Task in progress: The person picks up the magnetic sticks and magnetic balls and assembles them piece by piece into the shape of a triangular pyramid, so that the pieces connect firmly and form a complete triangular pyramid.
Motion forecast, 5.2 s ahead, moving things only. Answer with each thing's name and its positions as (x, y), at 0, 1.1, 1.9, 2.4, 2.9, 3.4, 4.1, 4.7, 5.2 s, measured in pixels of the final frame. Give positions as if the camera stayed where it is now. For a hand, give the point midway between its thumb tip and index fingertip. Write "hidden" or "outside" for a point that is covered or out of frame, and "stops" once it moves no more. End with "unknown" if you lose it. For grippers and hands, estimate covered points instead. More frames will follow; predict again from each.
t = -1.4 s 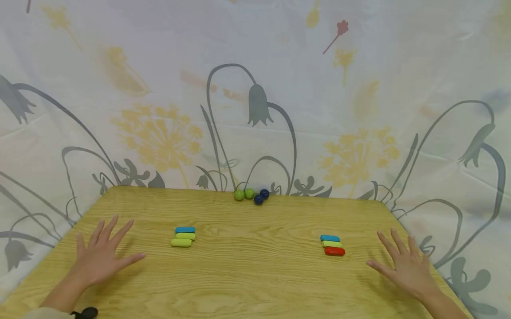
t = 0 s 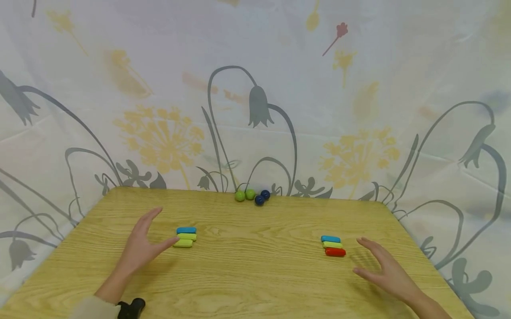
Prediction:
red magnetic stick: (335, 253) (335, 253) (335, 253) (335, 253) (334, 256) (330, 260) (324, 268) (313, 274) (305, 274)
left hand: (174, 220) (204, 215) (225, 212) (236, 211) (240, 208) (244, 206) (250, 203) (258, 201) (265, 199)
right hand: (356, 252) (343, 256) (336, 256) (337, 254) (336, 258) (332, 263) (326, 270) (315, 275) (307, 275)

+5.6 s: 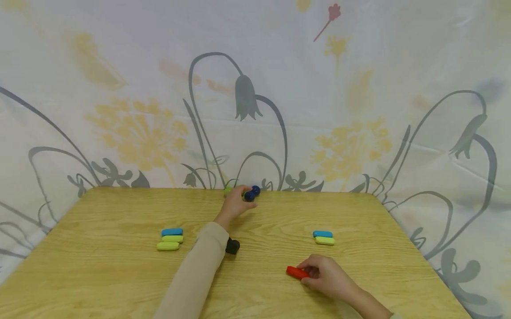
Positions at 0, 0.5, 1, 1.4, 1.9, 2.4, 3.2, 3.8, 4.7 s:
red magnetic stick: (298, 273) (297, 273) (297, 274) (296, 270) (292, 266) (287, 265) (278, 265) stops
dark blue magnetic ball: (249, 196) (250, 202) (251, 215) (254, 230) (256, 246) (256, 257) (261, 259) stops
left hand: (257, 196) (257, 199) (255, 213) (258, 228) (261, 245) (260, 256) (266, 257) (252, 250) (221, 244)
right hand: (300, 274) (299, 274) (299, 274) (298, 271) (295, 267) (290, 266) (280, 265) stops

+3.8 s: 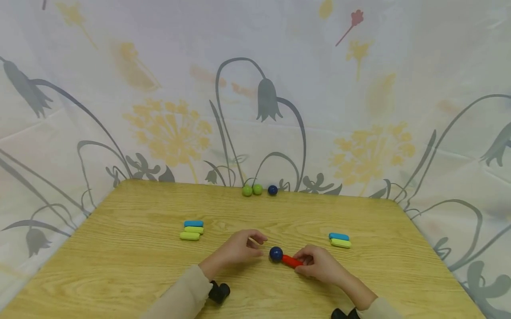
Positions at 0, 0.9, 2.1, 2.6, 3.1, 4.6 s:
yellow-green magnetic stick: (189, 236) (189, 236) (189, 236) (190, 236) (193, 240) (233, 254)
left hand: (268, 246) (239, 238) (200, 231) (195, 236) (196, 240) (236, 254)

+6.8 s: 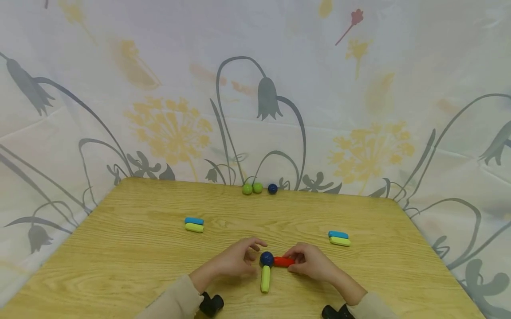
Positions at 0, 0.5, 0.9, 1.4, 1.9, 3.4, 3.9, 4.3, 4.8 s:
red magnetic stick: (284, 262) (275, 260) (272, 258) (269, 254) (264, 253) (263, 252) (263, 252) (266, 254) (269, 255)
dark blue magnetic ball: (267, 259) (259, 262) (257, 265) stops
dark blue magnetic ball: (272, 189) (272, 189) (272, 189) (272, 189) (272, 189) (281, 210) (281, 227) (279, 237) (278, 244)
left hand: (266, 259) (265, 266) (264, 267) stops
right hand: (287, 262) (285, 255) (287, 241) (285, 220) (279, 204) (279, 211) (279, 227) (277, 239) (277, 246)

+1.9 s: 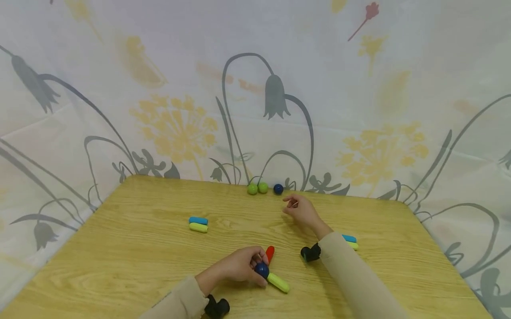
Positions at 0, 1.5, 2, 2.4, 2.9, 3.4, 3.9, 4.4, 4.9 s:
dark blue magnetic ball: (278, 189) (287, 212) (287, 230) (285, 240) (284, 247) stops
right hand: (285, 205) (284, 213) (285, 229) (283, 241) (282, 248) (294, 247) (315, 246) (332, 244) (345, 246)

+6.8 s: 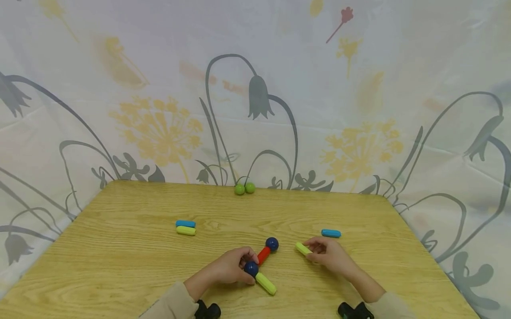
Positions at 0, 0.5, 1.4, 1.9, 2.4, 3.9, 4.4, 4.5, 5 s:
yellow-green magnetic stick: (304, 250) (291, 251) (282, 260) (284, 266) stops
green magnetic ball: (250, 188) (250, 188) (250, 188) (250, 188) (250, 188) (250, 188) (250, 188) (250, 188) (256, 197)
right hand: (306, 249) (293, 250) (285, 260) (286, 262) (293, 244) (269, 206) (255, 195) (255, 194) (260, 200)

